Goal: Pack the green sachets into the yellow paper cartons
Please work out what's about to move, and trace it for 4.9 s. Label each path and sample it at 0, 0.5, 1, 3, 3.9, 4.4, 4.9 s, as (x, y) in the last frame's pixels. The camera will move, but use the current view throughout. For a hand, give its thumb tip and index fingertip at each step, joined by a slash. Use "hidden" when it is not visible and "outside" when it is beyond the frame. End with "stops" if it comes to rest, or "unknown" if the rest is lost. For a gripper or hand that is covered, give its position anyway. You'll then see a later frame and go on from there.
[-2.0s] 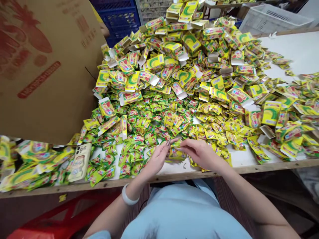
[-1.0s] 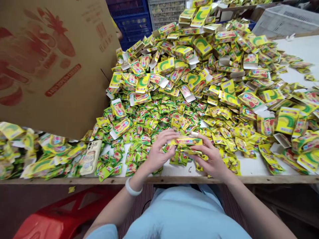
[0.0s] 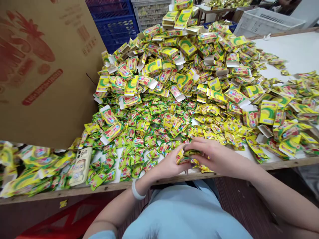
yellow paper carton: (182, 157) (189, 161) (311, 111) hidden hidden hidden hidden
yellow paper carton: (112, 132) (112, 132) (112, 132) (173, 149) (185, 162) (188, 167) (312, 104)
left hand: (193, 166)/(192, 149) (198, 178)/(197, 153) (174, 160)/(171, 146) (182, 147)/(185, 135) (199, 178)/(196, 146) (196, 187)/(194, 150) (179, 150)/(183, 142)
right hand: (193, 154)/(187, 155) (194, 169)/(190, 173) (239, 141)/(241, 137) (192, 152)/(190, 151) (196, 161)/(185, 162) (193, 172)/(190, 182) (259, 120)/(257, 116)

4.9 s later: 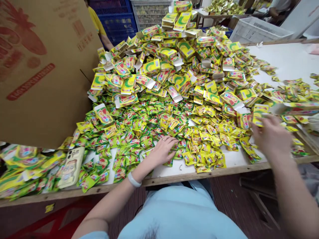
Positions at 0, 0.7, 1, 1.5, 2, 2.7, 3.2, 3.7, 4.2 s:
yellow paper carton: (103, 115) (103, 115) (103, 115) (98, 113) (105, 120) (177, 156) (186, 168) (256, 113) (249, 124)
bunch of green and yellow sachets: hidden (176, 148) (177, 146) (188, 141) (194, 136) (186, 151) hidden hidden hidden
right hand: (252, 121)/(250, 118) (181, 147)/(183, 147) (179, 149)/(176, 137) (190, 146)/(185, 143) (194, 139)/(192, 135) (190, 152)/(179, 152) (196, 175)/(188, 180) (258, 126)/(263, 122) (196, 145)/(195, 147)

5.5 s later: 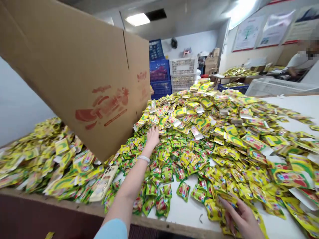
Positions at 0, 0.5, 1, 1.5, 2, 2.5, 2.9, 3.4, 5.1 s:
yellow paper carton: hidden (195, 174) (190, 167) (193, 182) (201, 193) hidden hidden hidden hidden
yellow paper carton: hidden hidden (164, 133) (164, 133) (164, 133) (164, 133) (164, 133) (164, 133) (197, 179)
bunch of green and yellow sachets: (228, 201) (210, 180) (222, 175) (200, 179) hidden hidden hidden hidden hidden
bunch of green and yellow sachets: hidden hidden hidden hidden hidden hidden (228, 171) (191, 165) (205, 178)
left hand: (156, 136)/(159, 128) (192, 169)/(197, 164) (198, 174)/(198, 172) (201, 198)/(201, 168) (204, 215)/(205, 178) (182, 169)/(183, 155) (179, 159)/(179, 160) (188, 163)/(191, 164) (205, 195)/(204, 176)
right hand: (222, 202)/(217, 199) (211, 179)/(208, 179) (216, 175)/(215, 175) (202, 185)/(198, 183) (202, 200)/(201, 208) (225, 172)/(226, 165) (224, 169)/(223, 169) (191, 168)/(196, 170) (203, 178)/(197, 176)

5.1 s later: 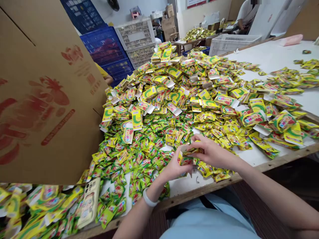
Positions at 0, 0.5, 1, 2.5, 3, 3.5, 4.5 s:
yellow paper carton: (184, 158) (188, 163) (196, 166) hidden hidden hidden hidden
yellow paper carton: (137, 119) (137, 119) (137, 119) (137, 119) (136, 115) (146, 121) (193, 167)
bunch of green and yellow sachets: hidden hidden hidden (190, 149) (204, 143) (203, 145) hidden
left hand: (196, 167)/(190, 150) (197, 174)/(193, 150) (207, 183)/(198, 151) (187, 149)/(186, 151) (139, 122)/(140, 113) (152, 126)/(155, 122) (206, 186)/(204, 165)
right hand: (189, 153)/(183, 154) (193, 162)/(194, 169) (198, 171)/(198, 175) (196, 146)/(195, 149) (203, 146)/(203, 147) (203, 147)/(203, 148) (204, 163)/(203, 171)

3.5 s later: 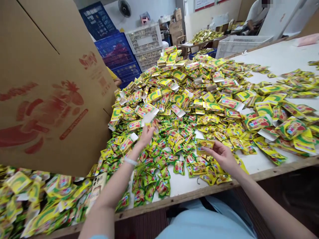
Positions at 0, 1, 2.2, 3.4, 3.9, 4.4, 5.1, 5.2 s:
yellow paper carton: (151, 121) (193, 167) hidden hidden hidden hidden hidden hidden
yellow paper carton: (129, 142) (129, 142) (129, 142) (129, 142) (127, 145) (163, 144) (192, 158) (192, 157)
bunch of green and yellow sachets: hidden hidden hidden (190, 158) (204, 165) (229, 179) (199, 153) (199, 152)
left hand: (156, 126)/(159, 122) (206, 186)/(205, 166) (177, 140)/(180, 137) (184, 161)/(179, 147) (131, 147)/(125, 145) (168, 148)/(170, 143) (206, 171)/(202, 163) (207, 169)/(202, 164)
right hand: (205, 149)/(205, 149) (204, 164)/(203, 172) (200, 146)/(199, 148) (193, 159)/(191, 158) unknown

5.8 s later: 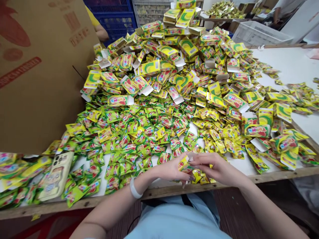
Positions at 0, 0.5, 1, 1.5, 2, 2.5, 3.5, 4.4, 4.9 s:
yellow paper carton: hidden hidden hidden hidden hidden hidden (199, 141) (204, 159) outside
bunch of green and yellow sachets: hidden hidden (171, 136) (183, 142) (197, 144) (219, 148) (239, 144) hidden hidden
left hand: (192, 182)/(196, 163) (169, 144)/(167, 127) (169, 137)/(173, 135) (185, 147)/(189, 146) (198, 157)/(195, 126) (209, 98)/(215, 95) (221, 168)/(209, 159) unknown
right hand: (195, 167)/(191, 174) (276, 127)/(289, 121) (176, 137)/(173, 130) (190, 135)/(192, 141) (200, 154)/(195, 143) (227, 157)/(217, 156) (242, 150)/(239, 144) (229, 170)/(221, 168) (214, 134)/(213, 132)

